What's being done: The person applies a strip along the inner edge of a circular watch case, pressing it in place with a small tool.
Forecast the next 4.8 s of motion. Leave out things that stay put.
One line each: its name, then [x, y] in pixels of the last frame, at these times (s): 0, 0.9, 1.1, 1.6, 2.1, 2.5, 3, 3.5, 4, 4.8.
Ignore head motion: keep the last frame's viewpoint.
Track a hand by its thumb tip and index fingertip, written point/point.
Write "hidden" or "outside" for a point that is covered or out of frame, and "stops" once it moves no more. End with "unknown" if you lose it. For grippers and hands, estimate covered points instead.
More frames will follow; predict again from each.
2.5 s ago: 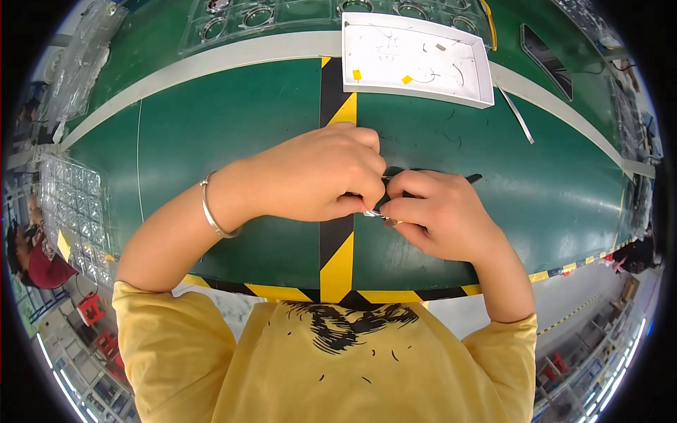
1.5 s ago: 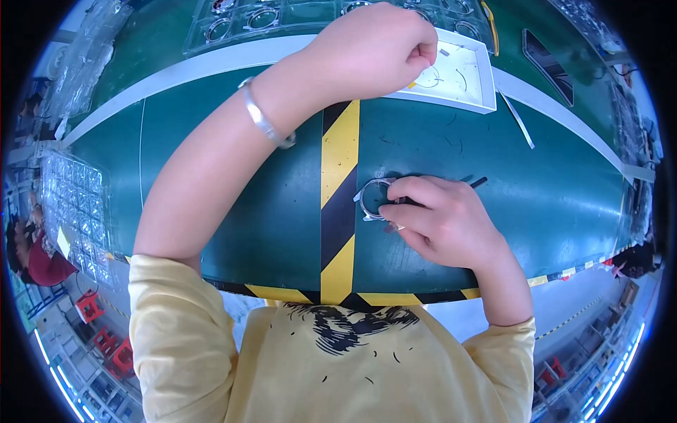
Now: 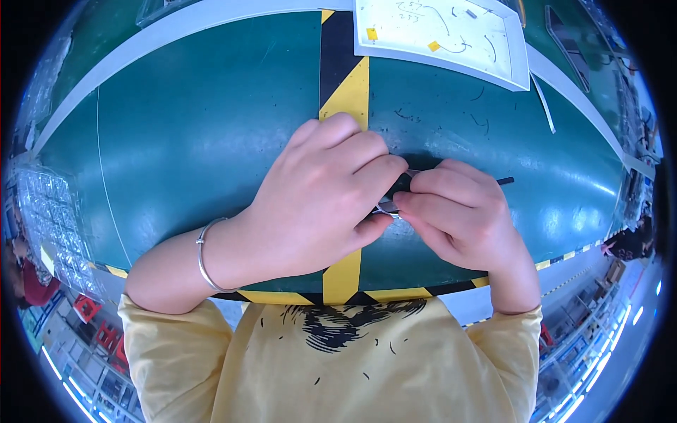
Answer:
left hand: [372, 216]/[398, 173] [374, 210]/[392, 172] [374, 211]/[391, 175] [374, 208]/[389, 172] [375, 209]/[391, 173] [372, 210]/[390, 172] [372, 213]/[398, 176] [374, 213]/[398, 176] [377, 209]/[394, 155] [369, 218]/[408, 160]

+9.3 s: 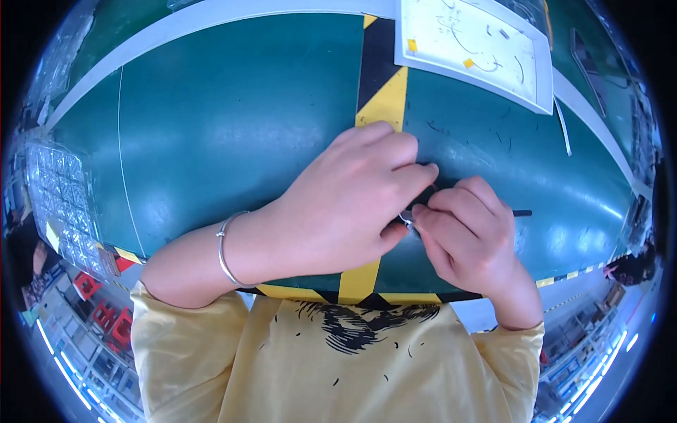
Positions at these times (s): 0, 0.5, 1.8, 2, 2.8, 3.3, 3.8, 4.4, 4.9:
thin black stick tool: [520, 214] [517, 205] [519, 214] [519, 215] [520, 208] [524, 198] [521, 192] [517, 202] [517, 214]

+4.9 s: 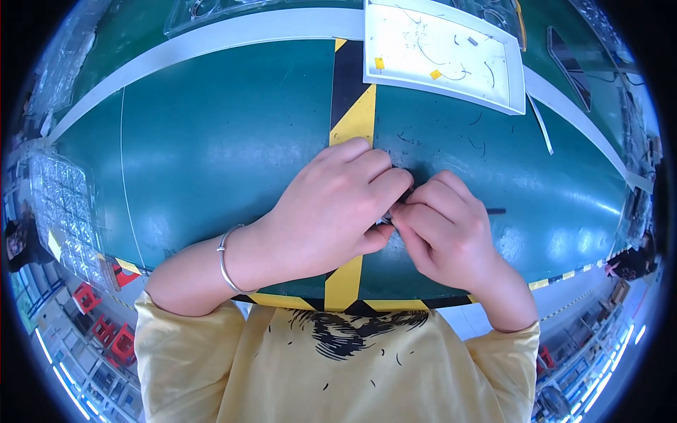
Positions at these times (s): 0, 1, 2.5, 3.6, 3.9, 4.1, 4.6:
silver circular watch case: [394, 209] [367, 200] [407, 205] stops
thin black stick tool: [495, 211] [458, 201] [484, 181] [492, 187] [489, 178] stops
left hand: [374, 222]/[399, 187] [373, 215]/[382, 181] [198, 246]/[181, 238] [316, 385]/[317, 371] [353, 246]/[347, 242] [336, 216]/[311, 215] [341, 226]/[336, 223]
right hand: [403, 219]/[400, 214] [374, 210]/[375, 202] [398, 178]/[404, 175] [401, 174]/[409, 171] [403, 167]/[411, 164] [406, 172]/[412, 166] [407, 171]/[414, 165]

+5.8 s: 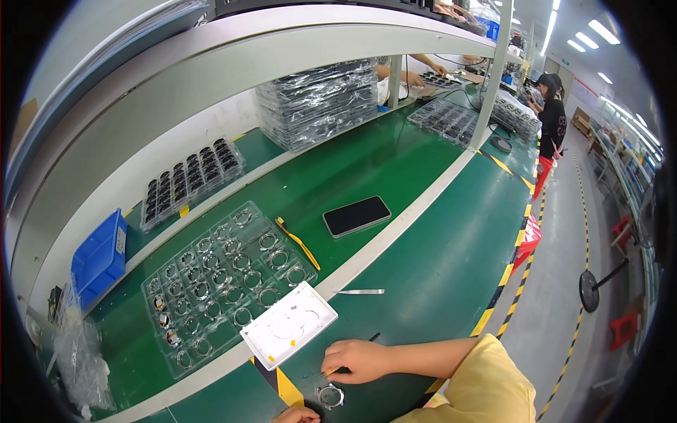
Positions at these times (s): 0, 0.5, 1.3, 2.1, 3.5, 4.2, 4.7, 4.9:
left hand: [318, 416]/[315, 416] [318, 416]/[315, 414] [316, 415]/[313, 413] [316, 415]/[314, 413] [325, 417]/[324, 410] outside outside unknown

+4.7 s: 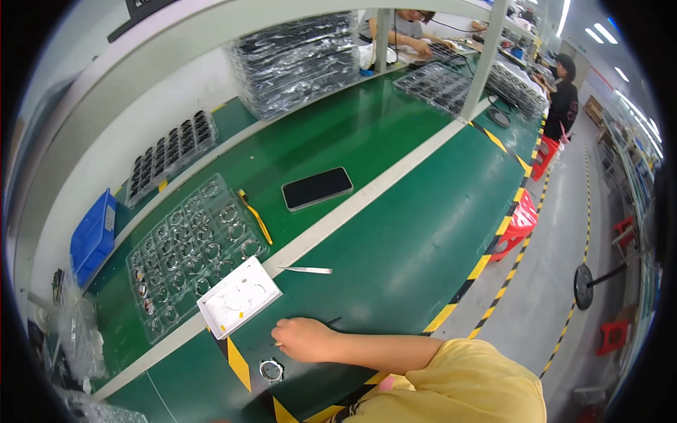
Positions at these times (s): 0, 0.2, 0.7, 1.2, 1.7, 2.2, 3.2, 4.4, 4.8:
thin black stick tool: [332, 321] [331, 324] [333, 312] [344, 302] [335, 300] [288, 323] [309, 341] stops
right hand: [281, 349]/[283, 341] [280, 356]/[284, 347] [276, 319]/[282, 318] [287, 297]/[291, 295] [279, 302]/[282, 297] [284, 328]/[275, 315] [290, 366]/[278, 365] stops

